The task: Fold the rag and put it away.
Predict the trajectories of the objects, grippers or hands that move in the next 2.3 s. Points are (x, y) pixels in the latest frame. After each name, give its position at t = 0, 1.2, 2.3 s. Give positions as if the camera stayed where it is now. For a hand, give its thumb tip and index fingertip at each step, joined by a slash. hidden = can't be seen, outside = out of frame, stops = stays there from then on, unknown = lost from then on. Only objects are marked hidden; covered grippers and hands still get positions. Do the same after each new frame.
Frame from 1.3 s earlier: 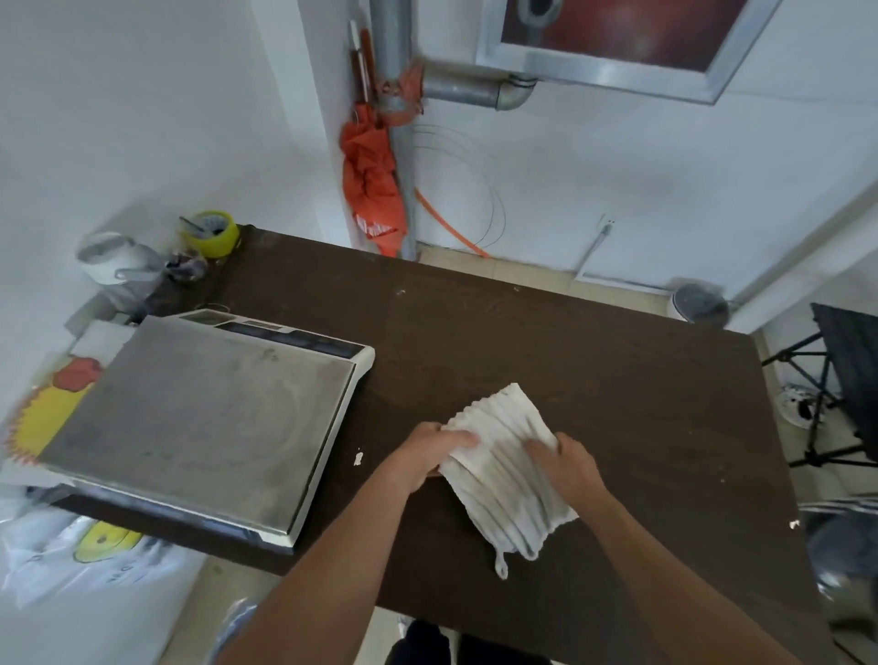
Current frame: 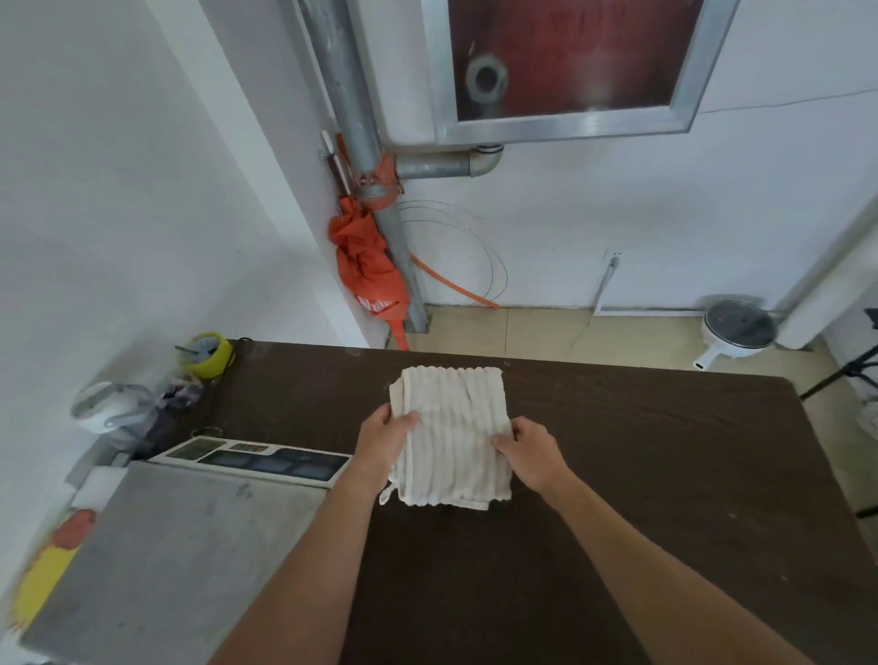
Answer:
white ribbed rag: (451, 436) (439, 418) (441, 424)
left hand: (418, 415)/(411, 406) (438, 417)/(428, 384) (432, 433)/(415, 397)
right hand: (497, 435)/(499, 430) (446, 414)/(458, 385) (455, 430)/(468, 397)

